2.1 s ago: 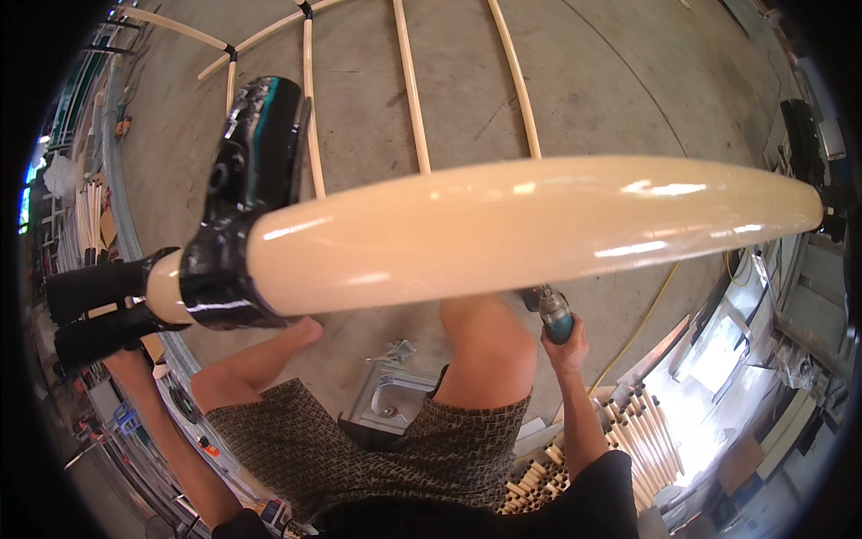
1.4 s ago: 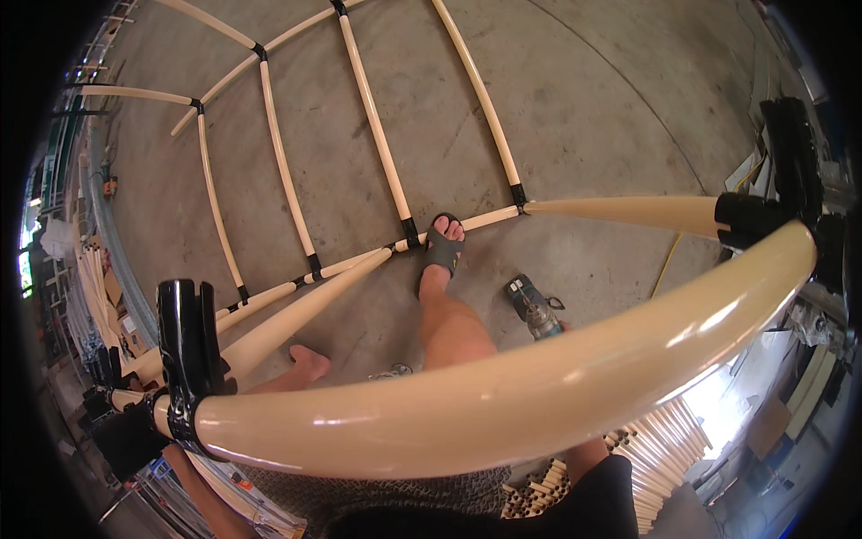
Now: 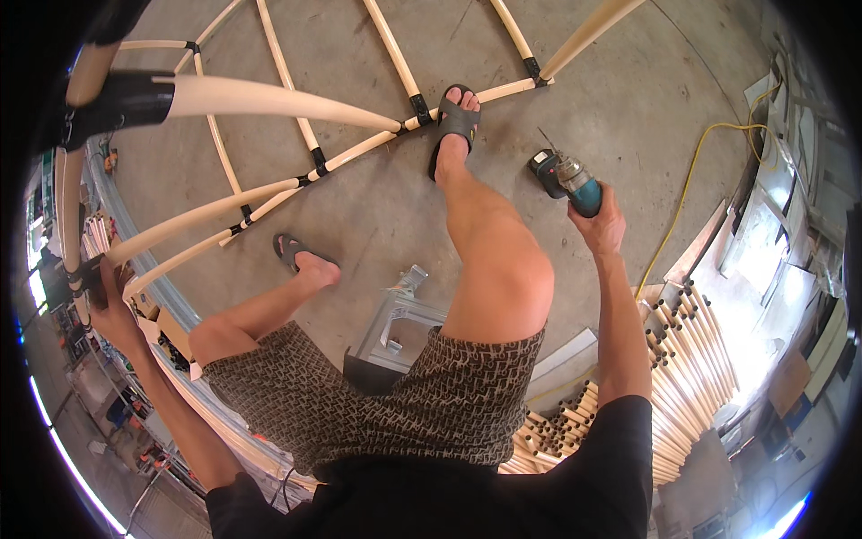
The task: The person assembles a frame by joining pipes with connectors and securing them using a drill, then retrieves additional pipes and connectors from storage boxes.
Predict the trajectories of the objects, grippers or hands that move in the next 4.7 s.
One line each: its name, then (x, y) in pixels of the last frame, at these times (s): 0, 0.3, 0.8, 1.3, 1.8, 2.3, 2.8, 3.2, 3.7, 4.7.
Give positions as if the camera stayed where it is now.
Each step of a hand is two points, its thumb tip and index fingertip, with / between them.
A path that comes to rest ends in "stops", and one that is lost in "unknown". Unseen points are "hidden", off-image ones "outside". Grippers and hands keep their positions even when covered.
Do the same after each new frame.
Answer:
teal cordless drill: (570, 179) (572, 178) (583, 176) (583, 175) (562, 195) (540, 216) (517, 238) (529, 237) (544, 236) (525, 255)
left hand: (104, 265)/(107, 261) (109, 255)/(111, 251) (121, 252)/(121, 249) (137, 273)/(132, 271) (165, 326)/(152, 319) (157, 336)/(142, 320) (118, 301)/(116, 274) (128, 264)/(124, 230) (107, 277)/(114, 270) (87, 311)/(95, 306)
right hand: (573, 204)/(597, 183) (576, 202)/(601, 187) (585, 205)/(613, 193) (590, 202)/(615, 196) (453, 133)/(468, 109) (459, 165)/(472, 142) (441, 172)/(457, 147) (466, 205)/(489, 181) (540, 261)/(567, 253) (518, 284)/(548, 263)

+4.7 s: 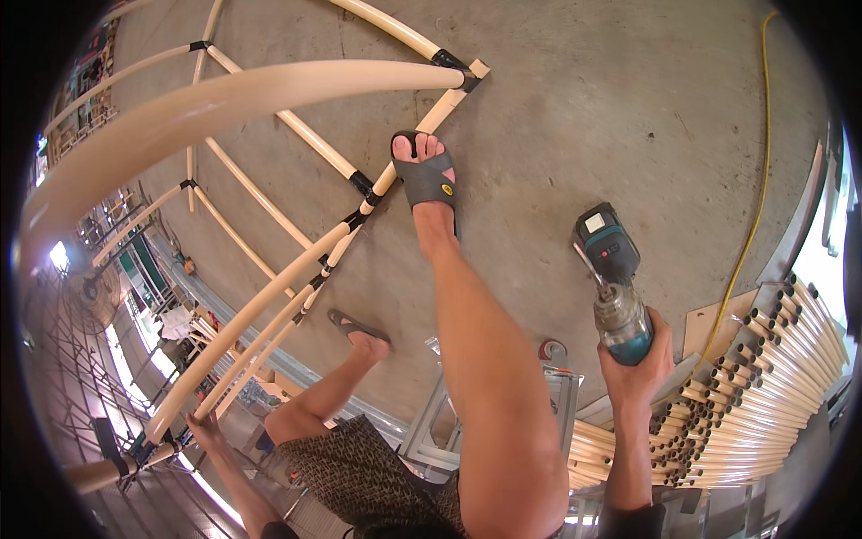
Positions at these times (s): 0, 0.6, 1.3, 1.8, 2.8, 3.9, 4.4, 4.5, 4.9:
teal cordless drill: (617, 296) (618, 298) (622, 298) (626, 271) hidden hidden outside hidden outside
left hand: (185, 413)/(191, 406) (189, 415)/(192, 407) (189, 414)/(194, 408) (207, 398)/(213, 389) (182, 397)/(188, 390) (131, 489)/(113, 475) unknown
right hand: (609, 338)/(647, 308) (610, 339)/(648, 312) (609, 332)/(650, 311) (618, 306)/(658, 291) (681, 236)/(706, 223) unknown

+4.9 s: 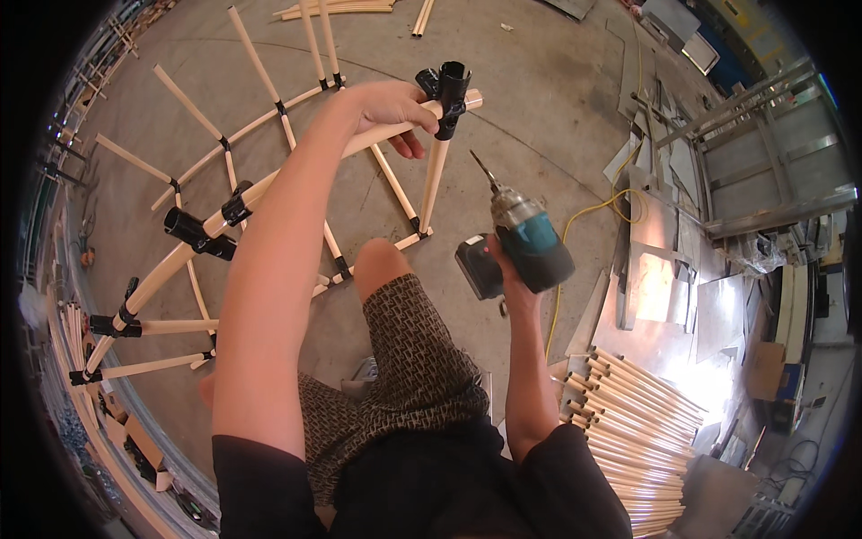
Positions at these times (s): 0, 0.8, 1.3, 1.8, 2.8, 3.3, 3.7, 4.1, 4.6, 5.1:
teal cordless drill: (519, 245) (509, 227) (499, 228) (490, 221) (484, 228) (495, 229) (506, 229) (504, 230) stops
left hand: (442, 128)/(439, 122) (438, 126)/(416, 112) (428, 130)/(415, 110) (430, 128)/(411, 116) (463, 111)/(435, 114) (468, 112)/(445, 111) (465, 112)/(461, 101) (469, 109)/(466, 93) (466, 110)/(455, 104) (469, 112)/(457, 94)
right hand: (490, 242)/(504, 231) (478, 226)/(489, 214) (471, 227)/(481, 217) (463, 223)/(473, 211) (456, 228)/(463, 221) (463, 225)/(470, 220) (477, 221)/(486, 210) (474, 222)/(483, 209) (471, 221)/(478, 214) (470, 222)/(477, 218)

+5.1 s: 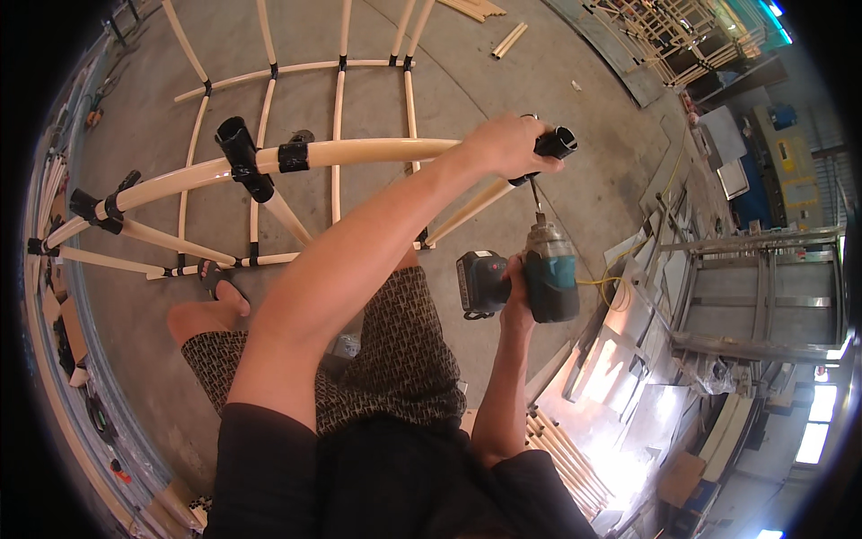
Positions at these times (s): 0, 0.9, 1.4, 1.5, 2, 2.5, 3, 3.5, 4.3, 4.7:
teal cordless drill: (532, 275) (537, 271) (543, 276) (535, 280) (495, 308) (358, 331) (312, 353) (273, 320) (256, 301) (248, 299)
left hand: (560, 171)/(551, 148) (536, 178)/(527, 140) (48, 196)/(51, 183) (59, 197)/(67, 192) (99, 179)/(103, 214) (154, 195)/(179, 136) (190, 187)/(210, 143) (195, 189)/(219, 146) (202, 185)/(225, 148) (218, 170)/(230, 150)
right hand: (509, 261)/(516, 260) (520, 256)/(532, 244) (524, 265)/(540, 257) (518, 269)/(534, 260) (459, 290)/(478, 264) (330, 324)/(345, 302) (292, 359)/(302, 349) (251, 322)/(260, 308) (237, 302)/(250, 278) (231, 298)/(249, 281)

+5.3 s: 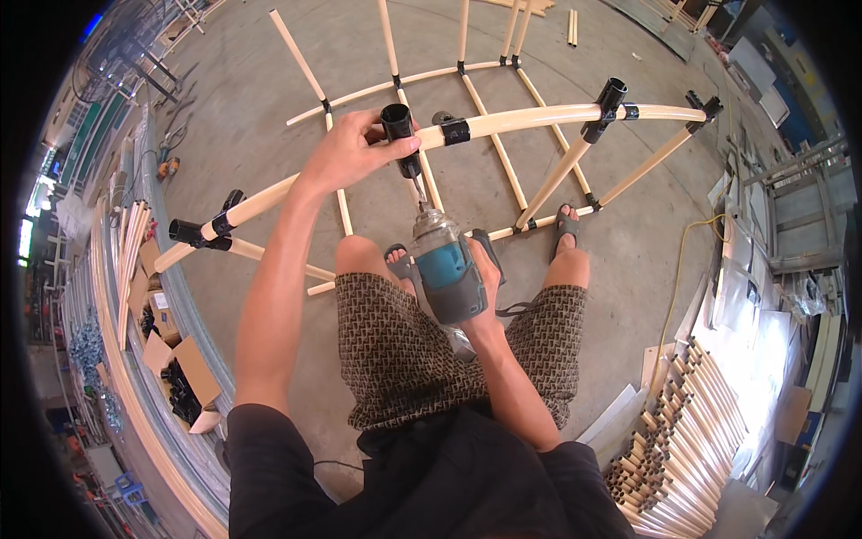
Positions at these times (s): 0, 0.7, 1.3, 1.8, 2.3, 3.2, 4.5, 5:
teal cordless drill: (450, 267) (450, 265) (437, 267) (427, 265) (544, 261) (600, 225) (591, 224) (588, 222)
left hand: (419, 144)/(411, 132) (419, 144)/(410, 133) (413, 142)/(406, 130) (395, 147)/(390, 131) (534, 112)/(515, 64) (602, 119)/(587, 103) (595, 120)/(575, 105) (598, 118)/(580, 105)
right hand: (420, 271)/(447, 246) (426, 268)/(445, 244) (409, 267)/(436, 245) (423, 273)/(438, 240) (522, 257)/(532, 239) (577, 220)/(585, 213) (567, 217)/(570, 213) (566, 217)/(571, 209)

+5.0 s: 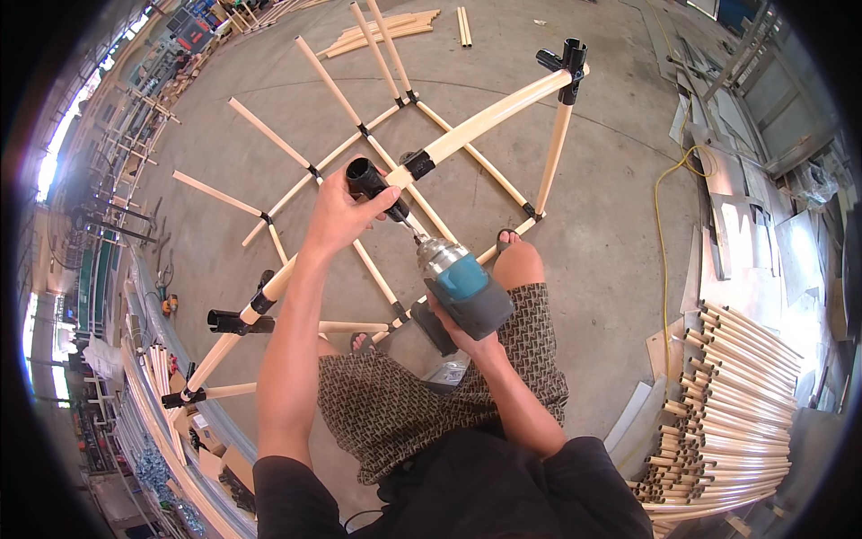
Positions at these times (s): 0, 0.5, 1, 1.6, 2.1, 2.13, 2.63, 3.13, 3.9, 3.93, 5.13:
teal cordless drill: (459, 290) (455, 292) (461, 290) (478, 286) (504, 273) (500, 274) (468, 362) (318, 451) (245, 440) stops
left hand: (399, 191)/(384, 183) (398, 192)/(381, 180) (399, 195)/(379, 185) (410, 192)/(396, 171) (432, 178)/(416, 164) (433, 176)/(416, 163) (277, 373)/(253, 348) (190, 380)/(193, 378) (195, 377)/(198, 377) (195, 377)/(198, 377) (192, 390)/(199, 375)
right hand: (429, 298)/(434, 285) (427, 295)/(431, 282) (429, 298)/(436, 286) (452, 284)/(458, 272) (481, 270)/(488, 249) (477, 273)/(485, 250) (447, 354)/(457, 329) (308, 446)/(307, 431) (248, 443)/(237, 426) stops

